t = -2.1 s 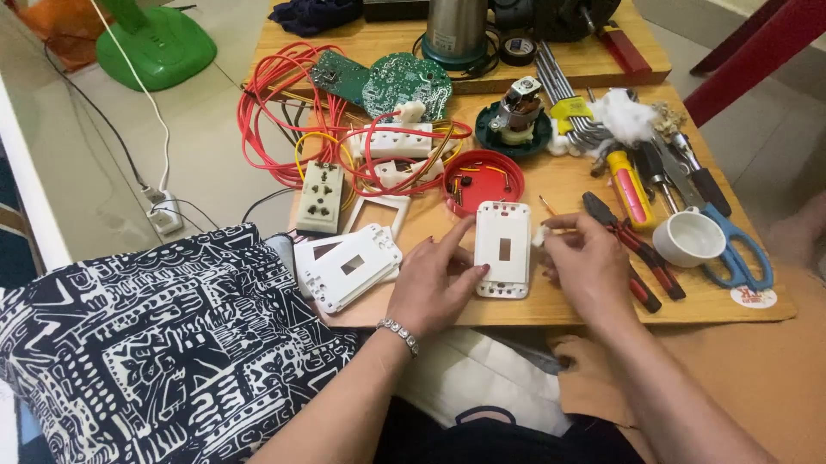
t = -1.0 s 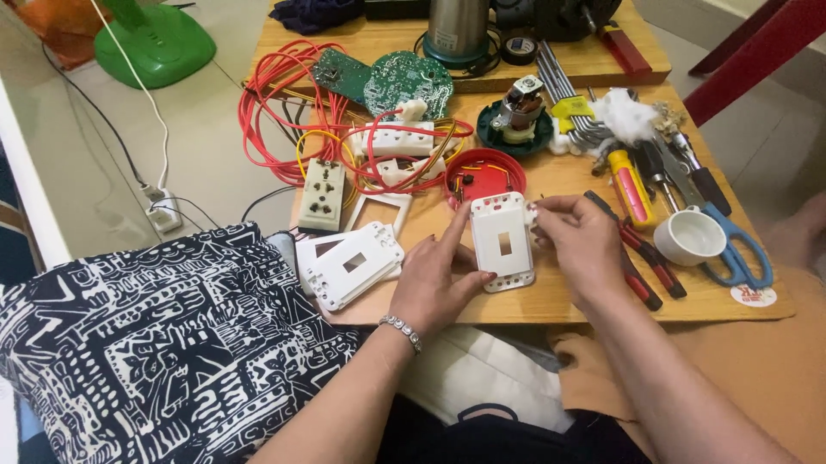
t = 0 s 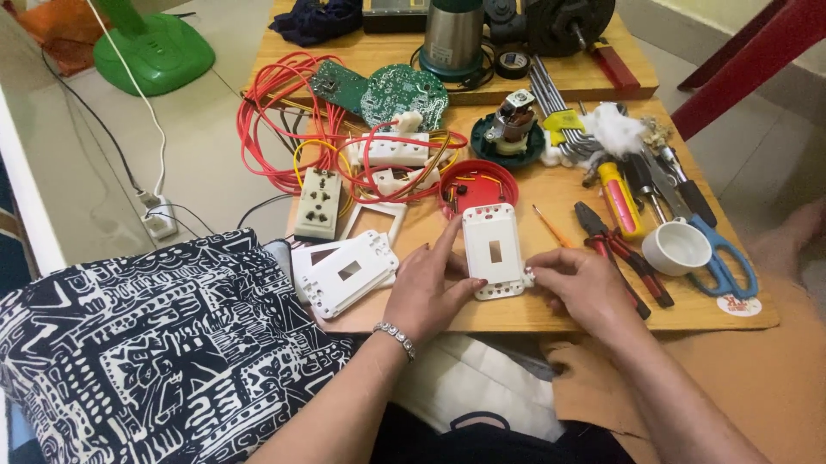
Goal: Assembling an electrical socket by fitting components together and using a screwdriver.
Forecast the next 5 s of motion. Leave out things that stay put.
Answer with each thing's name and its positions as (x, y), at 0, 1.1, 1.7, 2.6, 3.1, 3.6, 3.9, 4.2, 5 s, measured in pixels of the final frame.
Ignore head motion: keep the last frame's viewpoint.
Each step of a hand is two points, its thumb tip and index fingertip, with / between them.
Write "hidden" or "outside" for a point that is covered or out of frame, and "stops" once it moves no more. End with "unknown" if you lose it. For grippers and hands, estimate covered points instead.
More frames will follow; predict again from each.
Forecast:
white socket faceplate: (494, 251) (492, 262) (492, 260) (492, 259) (495, 256) (495, 259) (491, 258) (478, 260) (476, 259)
small cotton wad: (528, 275) (525, 263) (522, 261) (508, 240) (537, 229) (506, 228) (500, 228) (476, 234) (475, 233)
left hand: (481, 285)/(454, 214) (476, 265)/(456, 227) (486, 273)/(443, 209) (489, 293)/(466, 234) (488, 290)/(465, 236) (485, 285)/(469, 231) (483, 282)/(464, 238) (482, 283)/(466, 241) (480, 283)/(463, 244)
right hand: (534, 280)/(534, 265) (532, 270)/(528, 248) (526, 263)/(518, 243) (516, 243)/(515, 242) (542, 238)/(544, 233) (515, 238)/(514, 232) (509, 239)/(510, 234) (485, 244)/(487, 237) (483, 242)/(487, 237)

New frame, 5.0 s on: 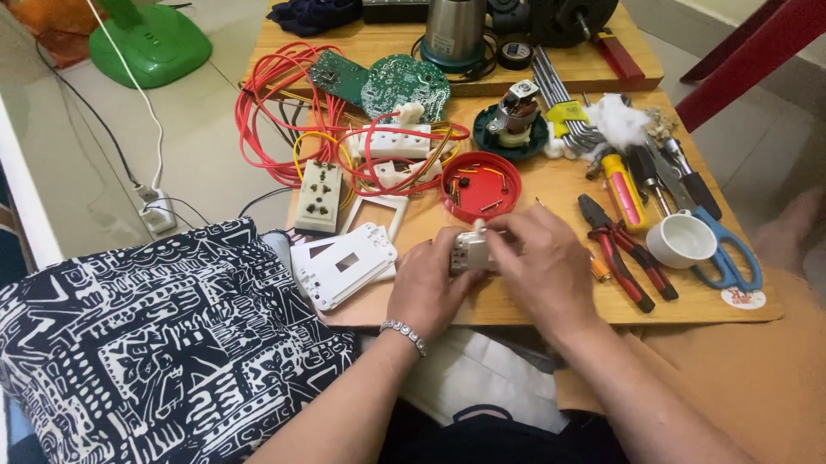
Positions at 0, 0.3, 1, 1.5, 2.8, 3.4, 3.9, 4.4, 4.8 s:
white socket faceplate: (479, 253) (495, 251) (499, 250) (496, 250) (495, 253) (489, 252) (500, 250) stops
small cotton wad: (479, 227) (507, 225) (531, 225) (497, 225) (504, 241) (496, 242) (521, 231) (533, 229) (532, 230)
left hand: (483, 277)/(466, 238) (480, 276)/(467, 226) (478, 275)/(469, 213) (481, 275)/(468, 213) (499, 286)/(471, 232) stops
right hand: (486, 235)/(490, 231) (525, 232)/(520, 226) (550, 227)/(537, 221) (514, 231)/(507, 224) (509, 247)/(510, 244) (500, 245)/(503, 243) (526, 237)/(529, 235) (537, 235)/(539, 230) (537, 235)/(537, 230)

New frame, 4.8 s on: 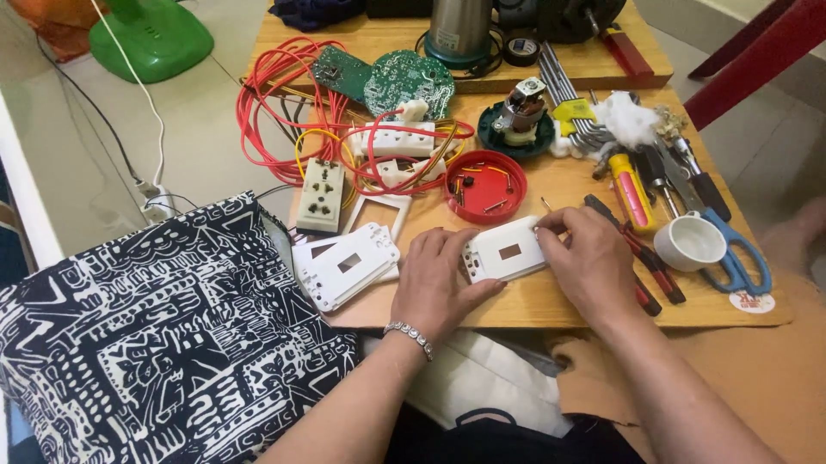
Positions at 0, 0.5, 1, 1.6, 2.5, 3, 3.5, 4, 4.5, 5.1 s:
small cotton wad: (537, 229) (536, 226) (557, 243) (551, 246) (549, 245) (551, 241) (546, 225) (539, 233) stops
right hand: (542, 234)/(542, 229) (542, 230)/(542, 225) (566, 246)/(570, 242) (556, 250)/(559, 246) (556, 247)/(560, 243) (559, 242)/(558, 239) (554, 234)/(553, 227) (544, 239)/(543, 236) (546, 234)/(551, 229) (554, 237)/(547, 229)

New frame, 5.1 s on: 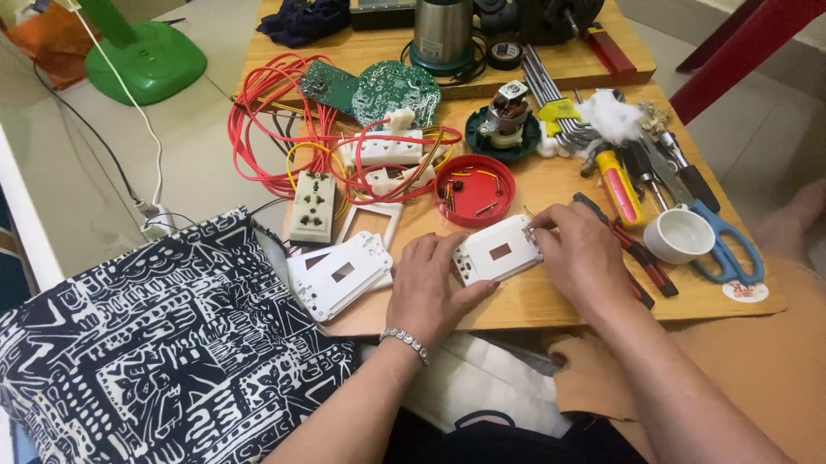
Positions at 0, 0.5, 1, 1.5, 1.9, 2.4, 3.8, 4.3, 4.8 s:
white socket faceplate: (498, 250) (496, 248) (495, 248) (496, 248) (495, 248) (496, 248) (502, 258) (492, 274) (493, 277)
small cotton wad: (529, 231) (525, 229) (525, 225) (525, 226) (528, 229) (526, 229) (534, 232) (498, 225) (482, 236)
left hand: (495, 287)/(463, 234) (496, 285)/(463, 234) (494, 284)/(462, 233) (494, 285)/(464, 233) (490, 283)/(461, 234) (492, 283)/(461, 233) (497, 281)/(466, 260) (486, 275)/(460, 220) (505, 280)/(463, 229)
right hand: (542, 237)/(536, 229) (532, 233)/(529, 227) (532, 228)/(534, 226) (533, 232)/(531, 231) (535, 230)/(539, 227) (536, 232)/(539, 228) (543, 237)/(541, 230) (505, 229)/(507, 224) (491, 242)/(498, 237)

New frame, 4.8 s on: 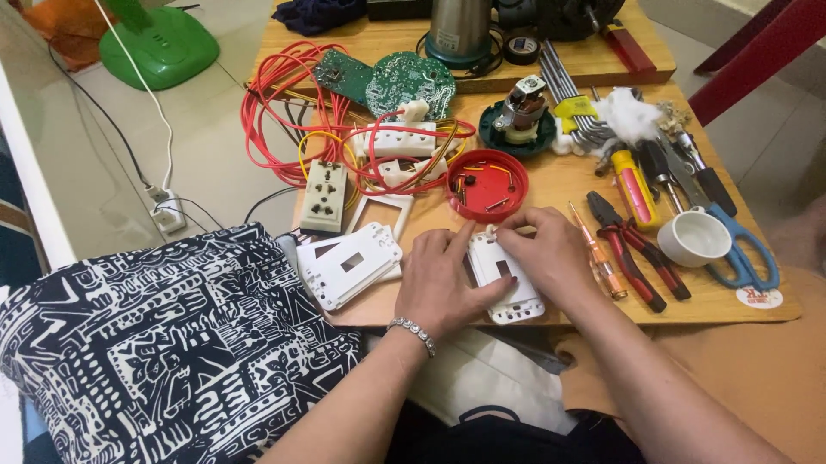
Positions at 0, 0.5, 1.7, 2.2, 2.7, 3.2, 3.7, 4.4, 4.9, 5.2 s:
small cotton wad: (492, 232) (492, 227) (486, 237) (490, 231) (493, 224) (493, 222) (498, 224) (495, 232) (500, 230) (512, 239)
left hand: (515, 277)/(473, 225) (513, 281)/(476, 237) (512, 290)/(473, 244) (514, 288)/(474, 245) (513, 287)/(472, 245) (509, 288)/(472, 244) (516, 283)/(476, 237) stops
right hand: (501, 238)/(508, 233) (500, 232)/(507, 234) (494, 244)/(496, 237) (498, 237)/(502, 234) (499, 231)/(504, 229) (498, 229)/(505, 226) (501, 230)/(508, 228) (500, 238)/(502, 236) (505, 236)/(513, 217) (515, 244)/(519, 235)

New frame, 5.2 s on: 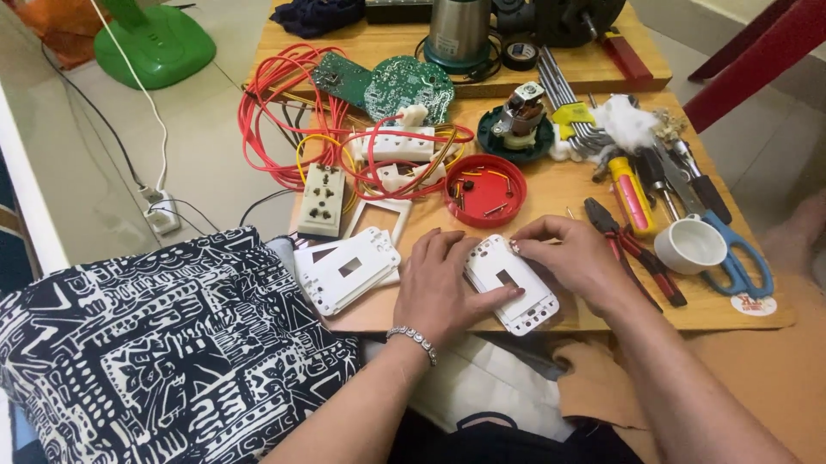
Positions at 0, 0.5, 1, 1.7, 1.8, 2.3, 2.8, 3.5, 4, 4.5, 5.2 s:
small cotton wad: (512, 245) (511, 250) (492, 240) (520, 248) (516, 244) (512, 242) (507, 238) (514, 241) (511, 240) (526, 253) (527, 256)
right hand: (515, 250)/(518, 241) (520, 254)/(514, 243) (494, 243)/(502, 244) (524, 251)/(525, 244) (522, 247)/(524, 240) (514, 243)/(519, 241) (511, 240)/(517, 238) (514, 243)/(517, 242) (513, 243)/(517, 241) (532, 253)/(531, 258) (527, 254)/(531, 258)

